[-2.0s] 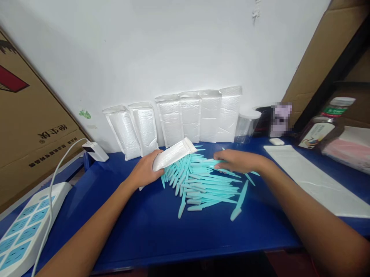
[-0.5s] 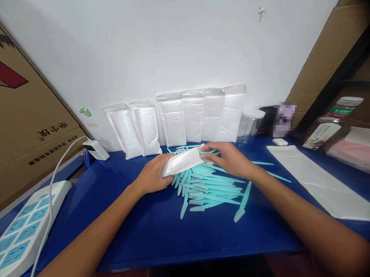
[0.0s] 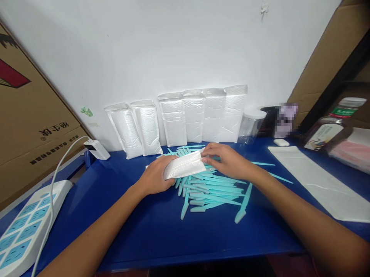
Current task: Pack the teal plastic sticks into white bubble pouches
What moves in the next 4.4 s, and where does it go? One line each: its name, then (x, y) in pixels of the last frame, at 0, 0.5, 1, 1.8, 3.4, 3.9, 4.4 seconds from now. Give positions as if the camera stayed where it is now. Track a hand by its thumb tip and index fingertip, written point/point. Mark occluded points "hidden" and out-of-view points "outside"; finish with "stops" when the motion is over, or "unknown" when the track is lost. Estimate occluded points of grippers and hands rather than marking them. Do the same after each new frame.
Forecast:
white bubble pouch: (181, 166) (163, 140) (152, 142) (130, 140) (125, 135) stops
bunch of teal plastic sticks: (194, 136) (187, 120) hidden hidden hidden hidden hidden
left hand: (172, 178)/(179, 158) (162, 158)/(155, 144) (161, 154)/(150, 144) (140, 142)/(125, 144) (132, 146)/(118, 143) (122, 140)/(106, 136) (182, 132)/(163, 124)
right hand: (203, 160)/(200, 163) (224, 130)/(220, 133) (212, 142)/(210, 145) (212, 143)/(210, 146) (213, 146)/(212, 150) (216, 151)/(219, 154) (214, 156)/(220, 159)

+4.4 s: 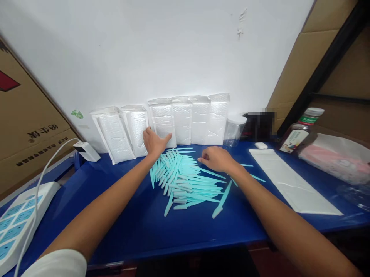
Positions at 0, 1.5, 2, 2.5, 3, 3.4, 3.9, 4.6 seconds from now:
white bubble pouch: (163, 123) (180, 148) (168, 158) (141, 148) (138, 148) stops
white bubble pouch: (183, 122) (183, 122) (183, 122) (183, 122) (183, 122) (183, 122) (164, 132) (201, 122)
white bubble pouch: (201, 120) (201, 120) (201, 120) (201, 120) (185, 122) (185, 124) (172, 130) (212, 116)
left hand: (171, 136)/(153, 128) (187, 166)/(179, 134) (168, 170)/(168, 150) (140, 159)/(139, 142) stops
right hand: (200, 159)/(205, 162) (187, 162)/(187, 165) (188, 150)/(194, 148) (182, 166)/(174, 161) (190, 122)/(190, 116) (191, 131)/(198, 127) (172, 136)/(176, 136) (201, 125)/(205, 121)

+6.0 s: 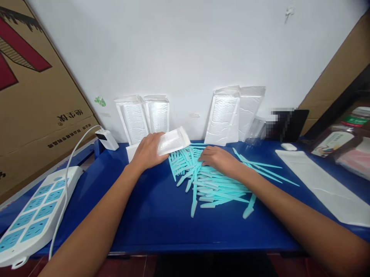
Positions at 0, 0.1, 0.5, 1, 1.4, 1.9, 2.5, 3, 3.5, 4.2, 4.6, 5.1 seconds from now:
white bubble pouch: (165, 143) (166, 143) (165, 143) (176, 152) (183, 153) (146, 137) (178, 148) (176, 146) (186, 156) (149, 134) (178, 139) (185, 149)
bunch of teal plastic sticks: hidden hidden (209, 158) (206, 151) (209, 155) hidden hidden hidden hidden hidden hidden hidden
bunch of teal plastic sticks: hidden hidden hidden hidden hidden hidden (206, 162) (221, 138) (218, 138) hidden hidden hidden
bunch of teal plastic sticks: hidden hidden hidden hidden hidden hidden hidden hidden hidden hidden (212, 164) (226, 134)
left hand: (168, 153)/(166, 135) (168, 153)/(166, 135) (167, 153)/(165, 135) (175, 162)/(178, 143) (182, 162)/(184, 144) (156, 133)/(144, 126) (174, 158)/(176, 142) (173, 157)/(174, 141) (184, 166)/(188, 148) (162, 136)/(150, 129) (180, 151)/(172, 139) (182, 160)/(180, 144)

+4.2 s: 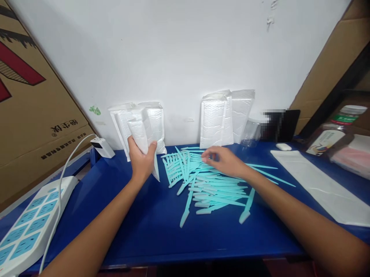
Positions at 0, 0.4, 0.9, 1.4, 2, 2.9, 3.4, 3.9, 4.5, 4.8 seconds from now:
white bubble pouch: (142, 141) (173, 144) (180, 153) (183, 156) (149, 141) (176, 154) (177, 155) (186, 163) (147, 139) (174, 144)
bunch of teal plastic sticks: hidden (208, 167) (219, 137) (220, 136) hidden hidden hidden hidden hidden hidden
bunch of teal plastic sticks: hidden hidden hidden hidden hidden (218, 178) (220, 153) (211, 157) hidden hidden
left hand: (156, 142)/(144, 136) (175, 156)/(166, 144) (177, 165)/(175, 148) (177, 168)/(179, 150) (162, 145)/(149, 140) (175, 164)/(173, 151) (174, 166)/(174, 151) (180, 173)/(185, 157) (161, 146)/(151, 140) (173, 155)/(163, 141)
right hand: (203, 157)/(203, 157) (205, 167)/(207, 169) (221, 131)/(225, 137) (224, 129)/(227, 135) (216, 168)/(220, 163) (220, 183)/(224, 180) (219, 156)/(224, 161) (208, 158)/(205, 160) (214, 162)/(213, 156) (220, 195)/(220, 181)

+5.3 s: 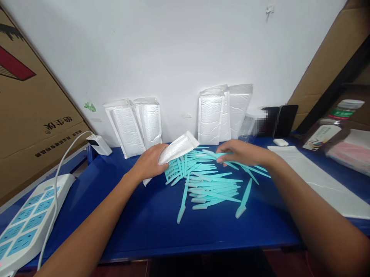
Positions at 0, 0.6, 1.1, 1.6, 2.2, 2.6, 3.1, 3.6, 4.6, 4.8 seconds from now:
white bubble pouch: (174, 151) (179, 157) (183, 161) (155, 138) (172, 143) (150, 134) (154, 134) (176, 151) (180, 158) (181, 157)
bunch of teal plastic sticks: (216, 155) (208, 155) (210, 155) (166, 118) hidden hidden hidden hidden hidden hidden
bunch of teal plastic sticks: hidden hidden hidden hidden hidden hidden hidden (214, 177) (213, 151) (207, 152)
left hand: (166, 163)/(170, 148) (171, 168)/(176, 152) (175, 172)/(183, 157) (157, 149)/(154, 141) (171, 158)/(164, 148) (166, 150)/(147, 139) (166, 149)/(156, 139) (170, 166)/(170, 157) (175, 171)/(174, 158) (175, 170)/(175, 157)
right hand: (216, 162)/(224, 165) (209, 158)/(207, 161) (200, 161)/(197, 159) (226, 128)/(215, 123) (208, 145)/(208, 151) (205, 148)/(206, 154) (210, 161)/(213, 160) (216, 186)/(219, 178) (215, 154)/(218, 161) (210, 148)/(214, 156)

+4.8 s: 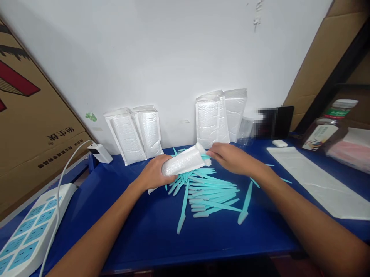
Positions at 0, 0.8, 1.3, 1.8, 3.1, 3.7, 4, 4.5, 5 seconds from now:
white bubble pouch: (181, 162) (139, 139) (163, 143) (176, 170) (167, 145) (171, 146) (177, 152) (184, 161) (185, 165)
bunch of teal plastic sticks: (206, 156) (130, 118) hidden hidden hidden hidden hidden hidden hidden
bunch of teal plastic sticks: hidden hidden hidden hidden (208, 179) (216, 143) (212, 139) (209, 154) (207, 157)
left hand: (175, 176)/(175, 162) (156, 148)/(143, 143) (170, 160)/(151, 144) (178, 177)/(161, 151) (169, 160)/(159, 144) (169, 162)/(162, 144) (171, 168)/(169, 149) (174, 175)/(179, 156) (180, 176)/(182, 157)
right hand: (209, 153)/(213, 161) (217, 135)/(213, 141) (192, 164)/(193, 161) (186, 183)/(186, 187) (207, 188)/(215, 180) (214, 148)/(223, 153) (215, 138)/(220, 149) (211, 149)/(215, 156) (202, 159)/(193, 151)

